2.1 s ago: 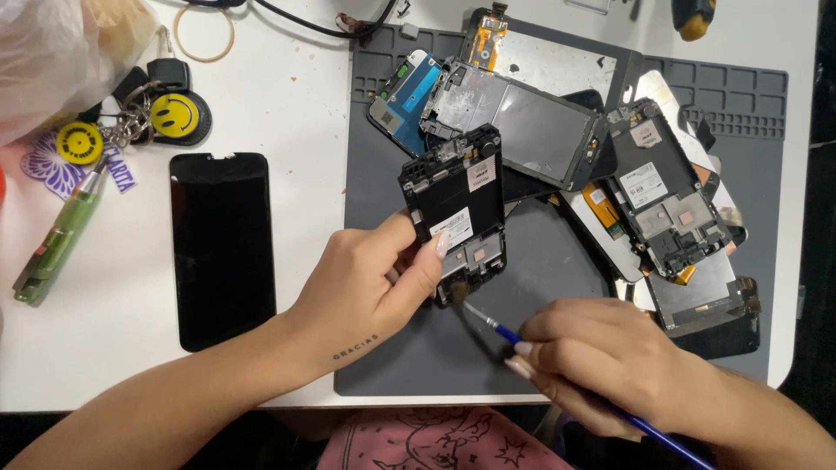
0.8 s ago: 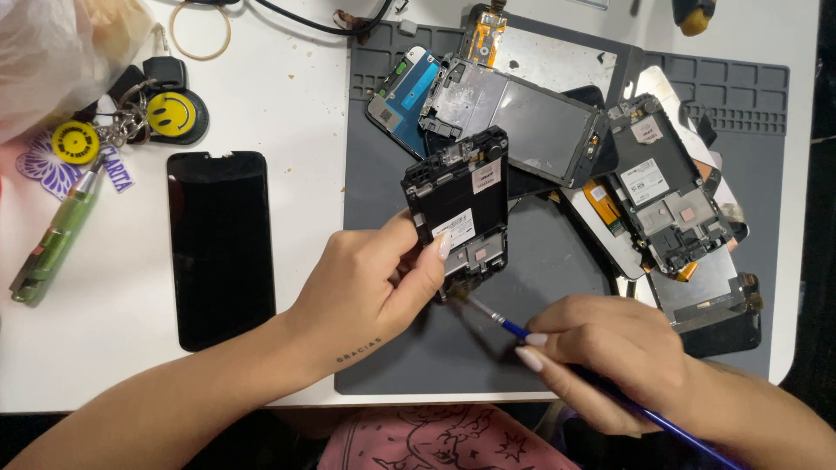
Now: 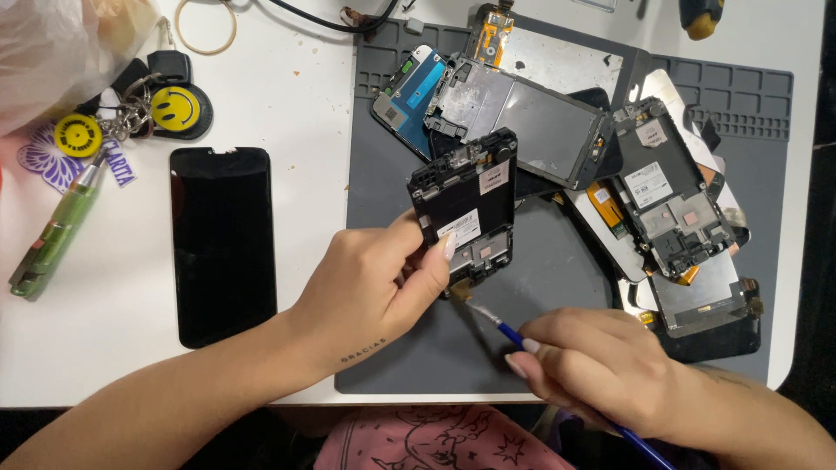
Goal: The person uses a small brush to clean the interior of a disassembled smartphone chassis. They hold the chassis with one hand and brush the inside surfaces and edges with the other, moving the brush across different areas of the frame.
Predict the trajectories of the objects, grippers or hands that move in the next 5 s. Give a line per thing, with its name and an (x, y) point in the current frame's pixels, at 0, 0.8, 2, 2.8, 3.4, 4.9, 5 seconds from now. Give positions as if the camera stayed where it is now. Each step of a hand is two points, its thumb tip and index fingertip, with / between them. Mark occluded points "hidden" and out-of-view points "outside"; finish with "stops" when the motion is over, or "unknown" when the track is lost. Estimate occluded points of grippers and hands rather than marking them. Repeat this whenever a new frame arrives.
black smartphone chassis with white label: (465, 213) (467, 214) (464, 211) (451, 204) (457, 206) (482, 226) (484, 227)
small blue-handled brush: (564, 380) (568, 371) (564, 372) (574, 366) (578, 381) (569, 374) (568, 383)
left hand: (444, 250)/(418, 270) (445, 252)/(415, 272) (442, 249)/(416, 270) (439, 241)/(416, 261) (439, 242)/(415, 262) (453, 267)/(441, 264) (453, 267)/(437, 274)
right hand: (520, 362)/(545, 358) (529, 359)/(550, 356) (518, 359)/(549, 359) (526, 346)/(553, 347) (516, 361)/(541, 359) (527, 355)/(554, 359) (516, 367)/(541, 367)

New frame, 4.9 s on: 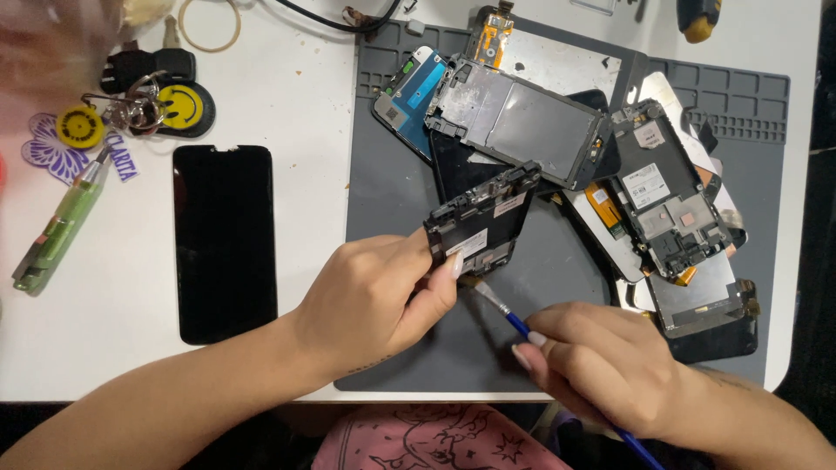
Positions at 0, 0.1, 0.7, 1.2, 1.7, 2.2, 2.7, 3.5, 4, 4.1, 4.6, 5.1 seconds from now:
black smartphone chassis with white label: (481, 225) (482, 226) (479, 225) (479, 226) (457, 206) (450, 203) (448, 199) stops
small blue-handled brush: (566, 371) (564, 380) (569, 374) (575, 392) (573, 379) (570, 381) (573, 383) (575, 381) (599, 381) (616, 371) (637, 361) (630, 353)
left hand: (451, 265)/(440, 262) (451, 265)/(436, 272) (452, 267)/(449, 263) (451, 268)/(432, 277) (439, 247)/(406, 269) (437, 239)/(424, 254) (435, 236)/(414, 257) (432, 224)/(424, 246) (433, 227)/(422, 245) (432, 226)/(422, 244) (430, 232)/(424, 246) (431, 229)/(415, 249)
right hand: (524, 352)/(551, 357) (514, 365)/(538, 364) (531, 358)/(552, 355) (506, 382)/(528, 368) (528, 362)/(544, 360) (526, 368)/(546, 363) (522, 367)/(541, 359) (524, 369)/(545, 361) (536, 368)/(556, 359) (538, 351)/(558, 337) (561, 331)/(585, 334) (561, 311)/(589, 318)

